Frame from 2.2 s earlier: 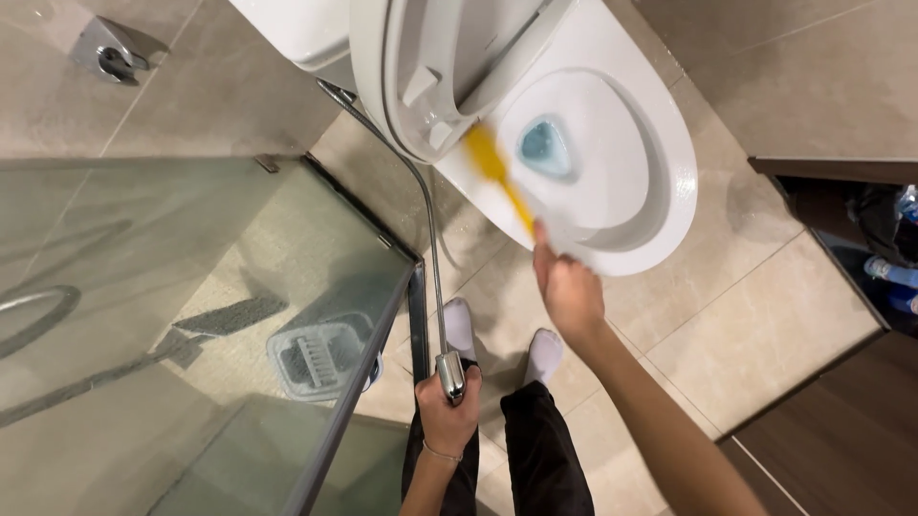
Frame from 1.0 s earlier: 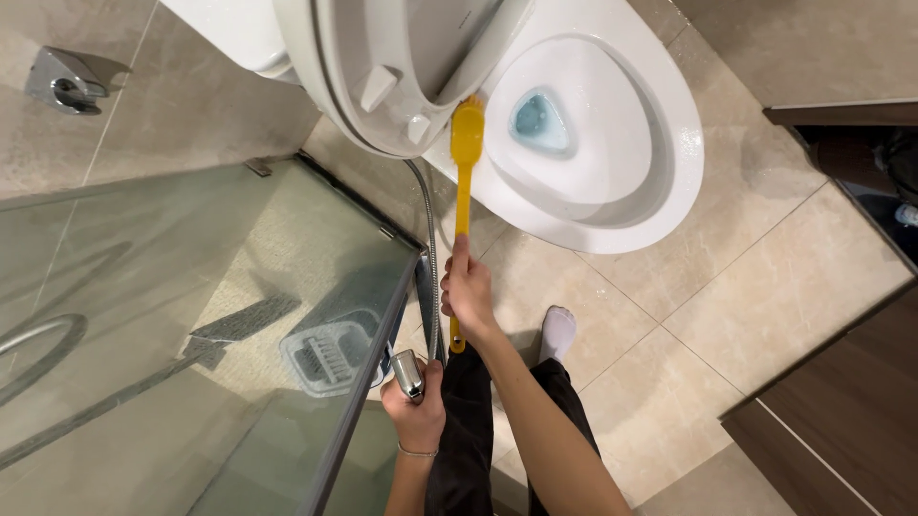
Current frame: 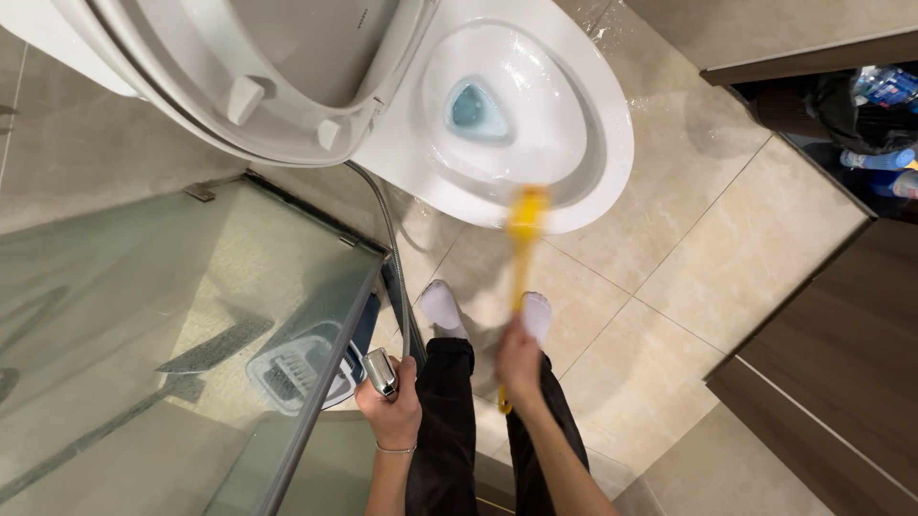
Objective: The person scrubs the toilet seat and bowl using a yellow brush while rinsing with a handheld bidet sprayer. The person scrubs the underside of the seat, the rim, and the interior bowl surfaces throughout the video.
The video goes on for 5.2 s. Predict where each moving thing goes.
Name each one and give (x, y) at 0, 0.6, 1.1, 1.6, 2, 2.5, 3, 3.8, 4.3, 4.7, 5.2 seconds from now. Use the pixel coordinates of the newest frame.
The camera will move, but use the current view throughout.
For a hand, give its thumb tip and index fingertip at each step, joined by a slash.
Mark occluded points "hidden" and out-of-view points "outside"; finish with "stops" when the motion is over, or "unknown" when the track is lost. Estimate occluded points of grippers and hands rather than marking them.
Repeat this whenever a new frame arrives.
yellow toilet brush: (518, 294) (612, 259) (650, 187) (621, 227) (640, 201) (478, 161) (506, 107) (638, 207) (586, 215) (635, 206) (656, 150)
chrome handheld bidet sprayer: (383, 376) (398, 385) (396, 390) (387, 387) (388, 389) (375, 383) stops
left hand: (407, 360)/(403, 392) (425, 368)/(417, 403) (421, 374)/(416, 403) (410, 370)/(400, 409) (414, 371)/(406, 406) (400, 367)/(390, 405) (396, 359)/(388, 396) (402, 366)/(399, 396) (397, 365)/(396, 391) stops
right hand: (521, 314)/(501, 345) (616, 262)/(622, 304) (630, 177)/(674, 212) (606, 234)/(630, 207) (648, 205)/(661, 216) (488, 164)/(506, 180) (513, 107)/(506, 124) (651, 226)/(634, 194) (602, 230)/(588, 208) (670, 237)/(641, 195) (698, 176)/(644, 135)

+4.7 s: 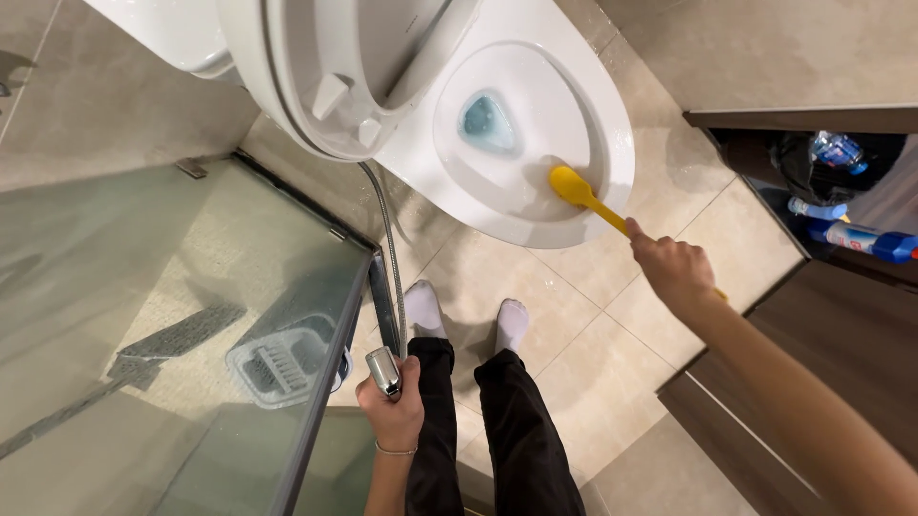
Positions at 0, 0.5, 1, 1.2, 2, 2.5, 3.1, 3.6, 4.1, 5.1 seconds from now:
yellow toilet brush: (628, 231) (656, 184) (616, 232) (601, 240) (605, 200) (596, 218) (611, 203) (572, 264) (580, 232) (543, 148)
left hand: (411, 360)/(407, 387) (412, 359)/(411, 384) (414, 360)/(406, 395) (413, 357)/(409, 385) (411, 357)/(403, 390) (410, 362)/(408, 386) (409, 359)/(402, 391) (409, 358)/(401, 393) (409, 362)/(403, 393) (404, 361)/(388, 401)
right hand: (657, 262)/(635, 222) (690, 212)/(646, 169) (623, 233)/(613, 227) (605, 247)/(596, 231) (608, 219)/(609, 195) (598, 252)/(599, 228) (618, 227)/(608, 184) (564, 279)/(557, 285) (578, 236)/(569, 259) (551, 190)/(564, 215)

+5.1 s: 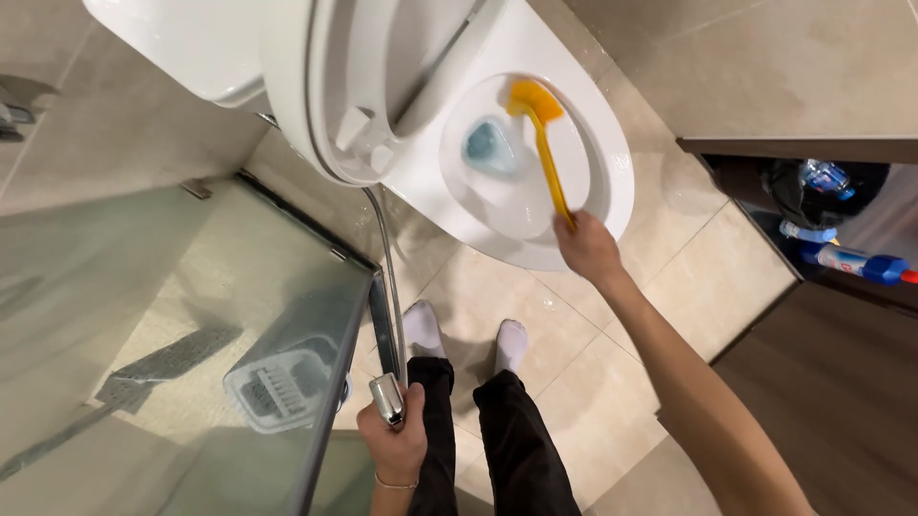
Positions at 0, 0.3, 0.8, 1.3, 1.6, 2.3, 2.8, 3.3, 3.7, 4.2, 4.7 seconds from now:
yellow toilet brush: (552, 175) (557, 209) (474, 192) (507, 216) (576, 205) (558, 144) (599, 151) (592, 261) (628, 245) (639, 247) (612, 266)
left hand: (415, 386)/(399, 428) (419, 388)/(410, 423) (405, 389)/(393, 427) (400, 385)/(393, 420) (402, 391)/(396, 424) (412, 391)/(408, 419) (415, 387)/(411, 420) (423, 393)/(412, 435) (428, 395)/(423, 427) (424, 395)/(420, 428) (423, 392)/(415, 429)
right hand: (560, 216)/(573, 240) (557, 240)/(571, 238) (472, 220)/(485, 191) (509, 244)/(514, 217) (611, 243)/(574, 199) (584, 158)/(549, 136) (643, 183)/(595, 148) (606, 281)/(592, 260) (648, 264)/(624, 234) (672, 264)/(624, 241) (627, 289)/(609, 258)

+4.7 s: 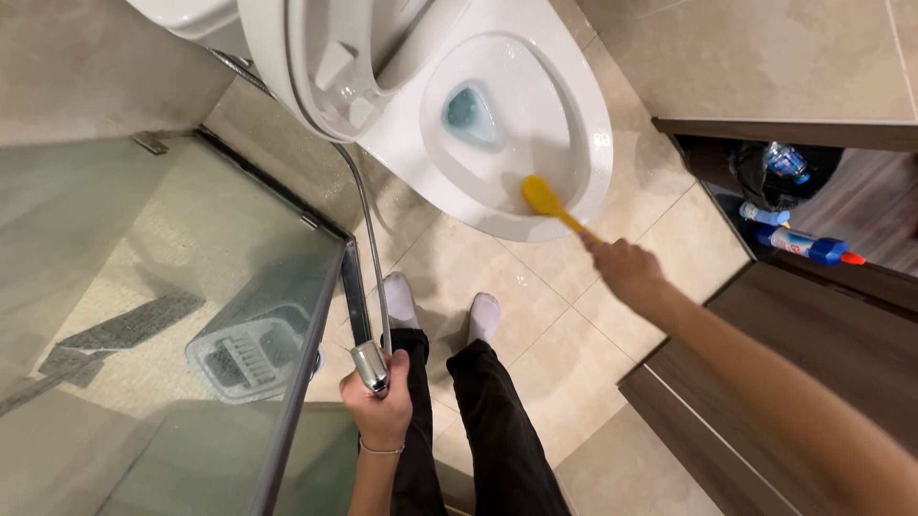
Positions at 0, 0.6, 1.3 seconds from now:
yellow toilet brush: (588, 238) (459, 172) (492, 166)
chrome handheld bidet sprayer: (372, 368) (406, 373) (402, 361)
left hand: (400, 352)/(391, 389) (433, 364)/(409, 401) (429, 350)/(406, 391)
right hand: (602, 260)/(585, 230) (460, 180)/(459, 155) (493, 174)/(492, 156)

